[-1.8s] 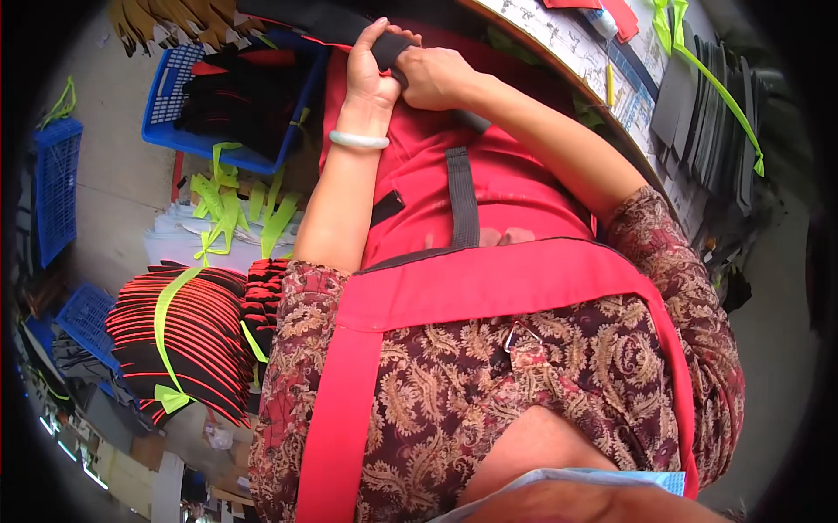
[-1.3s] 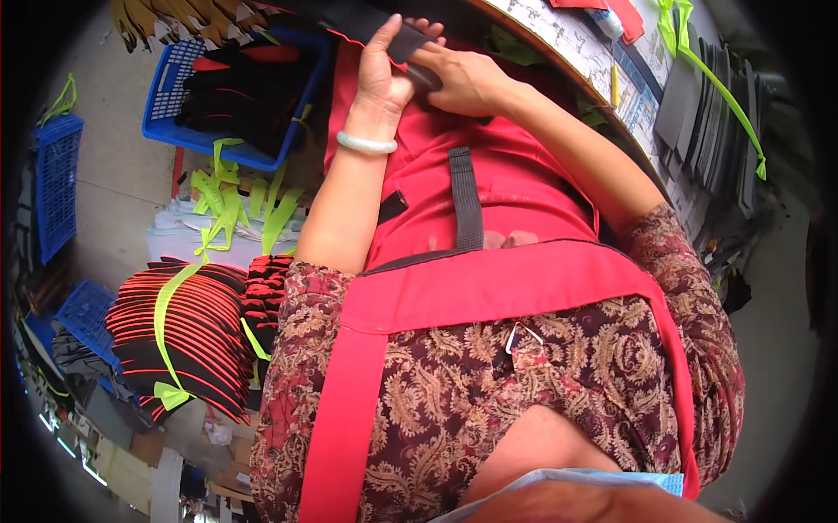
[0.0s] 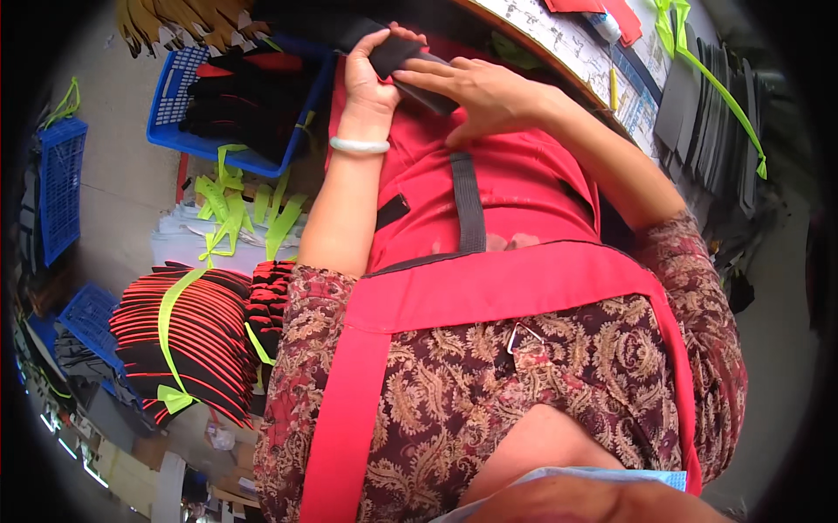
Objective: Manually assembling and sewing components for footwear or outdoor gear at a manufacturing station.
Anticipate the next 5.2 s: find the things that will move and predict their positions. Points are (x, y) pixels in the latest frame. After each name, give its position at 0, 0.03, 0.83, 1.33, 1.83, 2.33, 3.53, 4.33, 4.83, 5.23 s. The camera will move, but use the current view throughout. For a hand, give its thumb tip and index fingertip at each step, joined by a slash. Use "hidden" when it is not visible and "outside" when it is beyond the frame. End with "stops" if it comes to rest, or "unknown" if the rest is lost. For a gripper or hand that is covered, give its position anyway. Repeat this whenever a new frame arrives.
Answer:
black mesh strap with red backing: (335, 25) (335, 24) (349, 17) (362, 19) (355, 20) (370, 48) (487, 16) outside (324, 10) (287, 42)
gray foam insert: (426, 92) (427, 89) (412, 84) (399, 74) hidden hidden hidden hidden hidden hidden
left hand: (383, 32)/(393, 29) (384, 31)/(395, 27) (389, 28)/(400, 23) (384, 28)/(407, 20) (386, 29)/(402, 24) (429, 102)/(449, 97) (463, 83)/(478, 91) (389, 24)/(393, 18) (395, 39)/(397, 31) (395, 61)/(388, 45)
right hand: (444, 105)/(405, 77) (447, 104)/(406, 76) (426, 75)/(403, 66) (431, 77)/(403, 60) (417, 71)/(403, 65) (450, 69)/(446, 38) outside (433, 110)/(438, 117) (440, 88)/(423, 86) (472, 54)/(464, 68)

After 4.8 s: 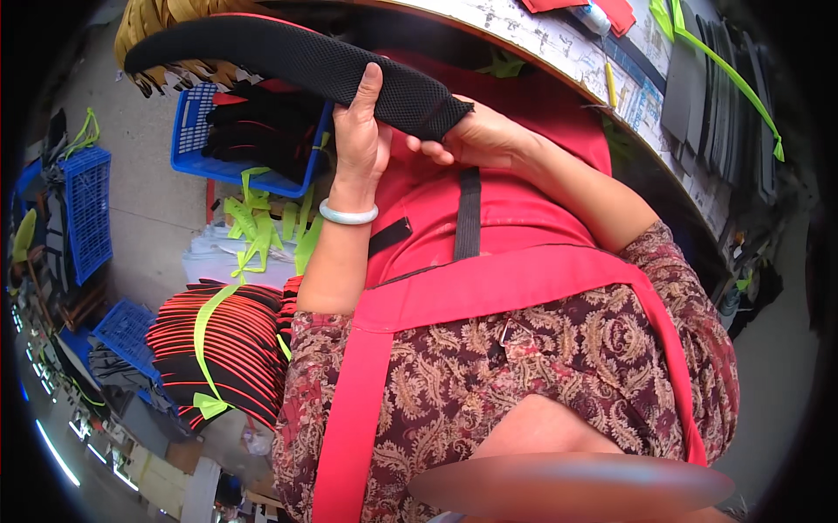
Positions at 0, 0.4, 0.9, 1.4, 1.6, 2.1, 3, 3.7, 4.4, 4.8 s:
black mesh strap with red backing: (304, 58) (278, 91) (293, 89) (294, 93) (286, 90) (299, 58) (321, 80) (390, 74) (438, 75) outside
left hand: (374, 74)/(377, 65) (379, 94)/(371, 79) (417, 106)/(419, 86) (427, 104)/(431, 95) (433, 111)/(433, 97) (367, 82)/(372, 66) (303, 50)/(297, 43) (384, 64)/(379, 44) (334, 34)/(355, 21) unknown
right hand: (423, 116)/(409, 115) (452, 75)/(448, 88) (439, 99)/(428, 91) (475, 56)/(473, 55) (443, 64)/(438, 59) (427, 106)/(431, 88) (422, 110)/(429, 94) (388, 48)/(405, 50) (394, 28)/(405, 33) outside

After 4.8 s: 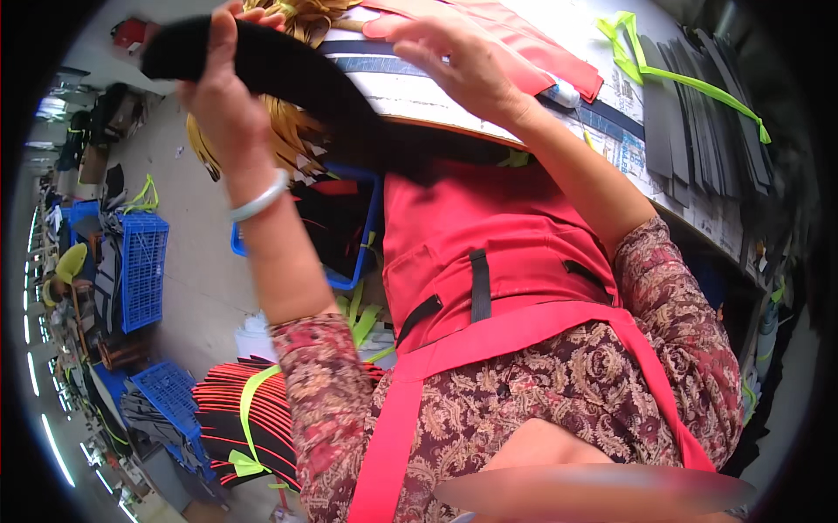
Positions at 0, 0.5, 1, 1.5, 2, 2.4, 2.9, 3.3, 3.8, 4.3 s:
black mesh strap with red backing: (301, 76) (413, 254) (421, 251) (420, 253) (402, 266) (407, 276) (411, 276) (411, 279) (414, 275) (418, 279)
yellow-handled awl: (585, 137) (585, 137) (585, 137) (577, 147) (506, 211) (508, 217) (500, 208) (498, 223) (499, 208) (495, 221)
left hand: (245, 19)/(265, 13) (454, 185)/(451, 185) (458, 190)/(467, 190) (456, 206)/(464, 198) (460, 238)/(467, 225) (466, 245)/(474, 232) (459, 242)/(467, 235) (457, 246)/(464, 234) (451, 230)/(458, 226) (451, 233)/(457, 224)
right hand: (401, 51)/(399, 40) (434, 130)/(423, 139) (509, 120)/(514, 128) (547, 143)/(549, 145) (478, 216)/(485, 214) (487, 227)/(497, 224) (471, 213)/(479, 228) (472, 229)/(478, 231) (467, 209)/(480, 221) (462, 221)/(468, 237)

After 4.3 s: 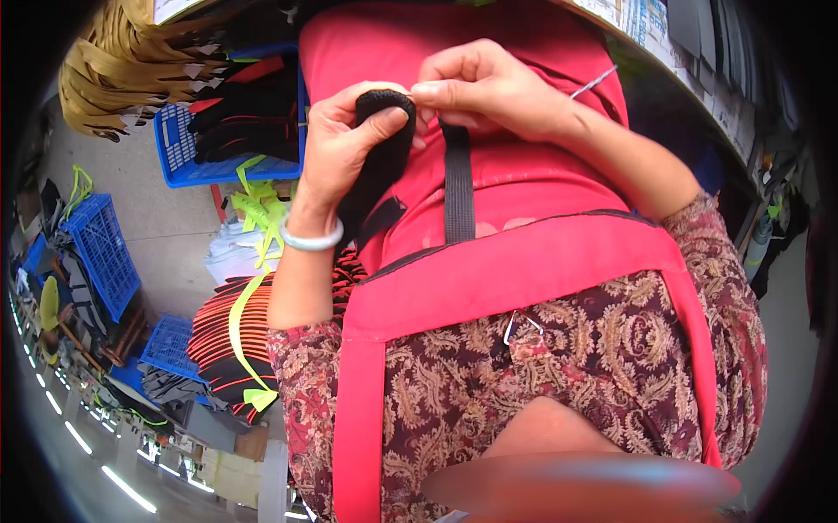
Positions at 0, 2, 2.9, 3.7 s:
black mesh strap with red backing: (364, 190) (300, 119) (203, 105) (220, 132)
yellow-handled awl: (471, 95) outside stops
left hand: (402, 114)/(408, 98) (301, 127)/(315, 126) (336, 99)/(326, 77) (270, 87)/(280, 65)

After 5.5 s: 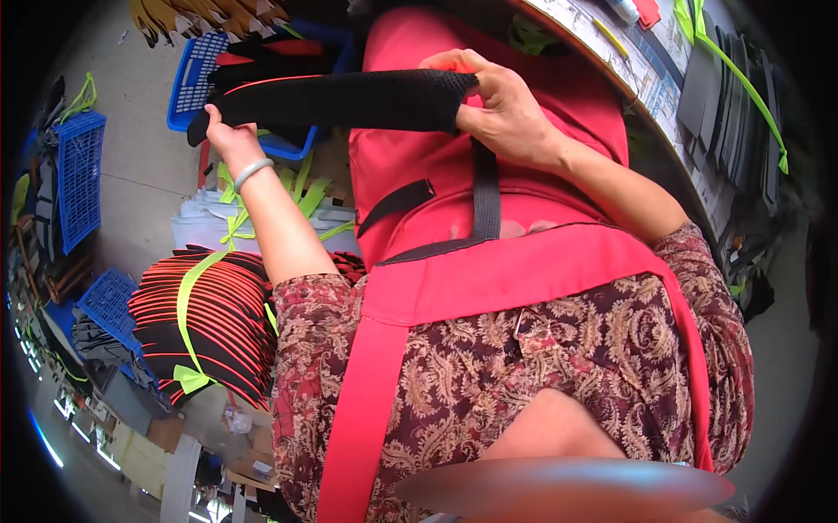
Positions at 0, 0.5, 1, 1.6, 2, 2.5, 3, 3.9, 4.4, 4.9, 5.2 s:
black mesh strap with red backing: (337, 101) (317, 86) (370, 77) (300, 118) (322, 130) (357, 48) (422, 7) (492, 81) (561, 64) outside outside
left hand: (205, 107)/(220, 94) (198, 139)/(217, 121) (308, 68)/(320, 57) (450, 70)/(449, 65) (364, 41)/(375, 35) (355, 67)/(345, 38) outside (393, 21)/(391, 15) (420, 66)/(421, 52) (399, 49)/(398, 52) (421, 38)/(434, 41)
right hand: (445, 104)/(428, 89) (432, 46)/(429, 31) outside (393, 42)/(386, 43) (404, 125)/(383, 117) outside outside (419, 13)/(429, 14) (412, 52)/(427, 45) (426, 44)/(424, 58) (426, 47)/(428, 54)

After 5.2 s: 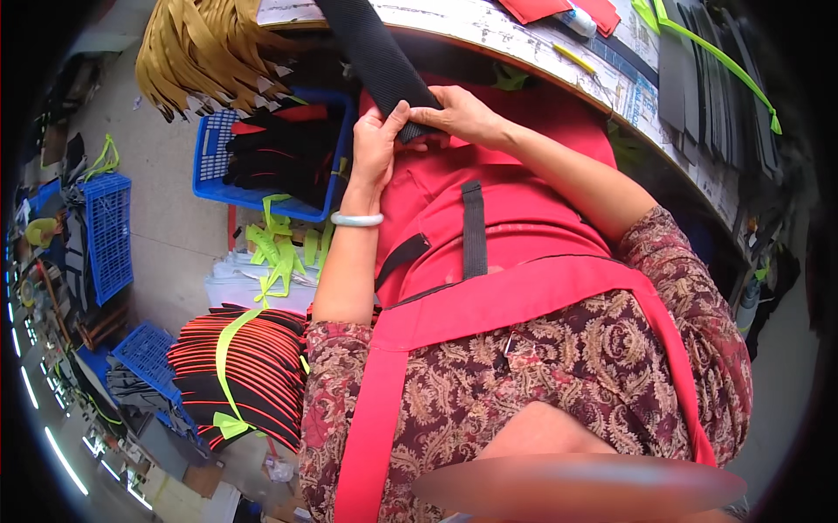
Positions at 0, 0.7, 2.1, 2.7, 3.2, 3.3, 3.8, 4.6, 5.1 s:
black mesh strap with red backing: (363, 37) (364, 17) (257, 151) stops
red fabric strap sleeve: outside outside outside outside (530, 76) (498, 83) (494, 91) (480, 94) (477, 53)
gray foam insert: hidden hidden hidden (707, 74) (707, 74) (707, 74) (690, 71) (681, 79) (502, 92)
left hand: (402, 105)/(415, 105) (437, 113)/(434, 91) (319, 172)/(319, 173) (323, 154)/(323, 145) (335, 15)/(366, 8) (344, 24)/(358, 17) (338, 24)/(356, 18) (312, 28)/(341, 18) (295, 31)/(339, 10)
right hand: (408, 112)/(413, 117) (431, 82)/(430, 96) (410, 132)/(413, 127) outside (590, 159)/(571, 129) (596, 146)/(588, 120) (636, 88)/(654, 78) (616, 97)/(598, 86) (569, 166)/(557, 140)

